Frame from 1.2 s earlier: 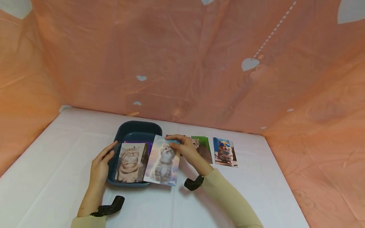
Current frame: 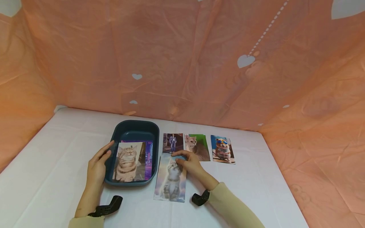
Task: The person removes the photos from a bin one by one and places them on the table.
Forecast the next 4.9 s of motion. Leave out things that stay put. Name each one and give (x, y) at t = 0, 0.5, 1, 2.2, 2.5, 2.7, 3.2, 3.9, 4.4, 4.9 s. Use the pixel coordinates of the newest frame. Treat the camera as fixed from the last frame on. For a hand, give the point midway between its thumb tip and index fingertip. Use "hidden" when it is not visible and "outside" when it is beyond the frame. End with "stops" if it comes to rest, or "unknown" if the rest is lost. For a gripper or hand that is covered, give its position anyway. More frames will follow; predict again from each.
orange tabby cat photo: (129, 162) (129, 162) (129, 162) (129, 162) (129, 162) (129, 162) (129, 162) (118, 163) stops
right hand: (172, 159) (171, 159) (170, 148) (136, 135) (133, 136) (134, 137) stops

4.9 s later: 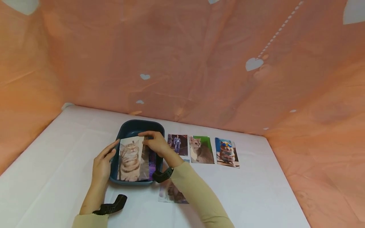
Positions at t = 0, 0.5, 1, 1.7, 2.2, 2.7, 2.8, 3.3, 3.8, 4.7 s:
orange tabby cat photo: (133, 159) (139, 156) (155, 152) (181, 164) (194, 174) (205, 183) (208, 184) (209, 188) (210, 188) (211, 182)
right hand: (138, 139) (146, 134) (165, 133) (189, 145) (198, 154) (206, 161) (207, 162) (208, 166) (211, 163) (192, 148)

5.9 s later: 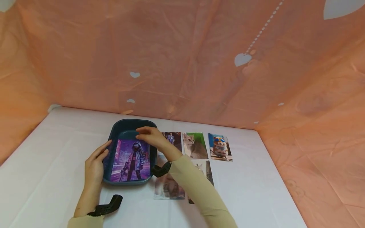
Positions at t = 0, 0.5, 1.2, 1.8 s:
right hand: (134, 133) (129, 135) (126, 140) (130, 140)

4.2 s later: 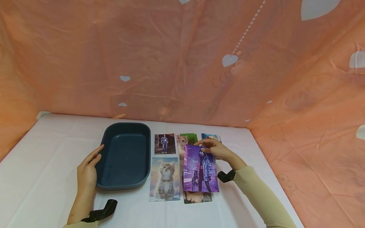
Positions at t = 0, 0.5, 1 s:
purple cyberpunk figure photo: (200, 168) (216, 172) (225, 174)
right hand: (196, 148) (210, 152) (218, 155)

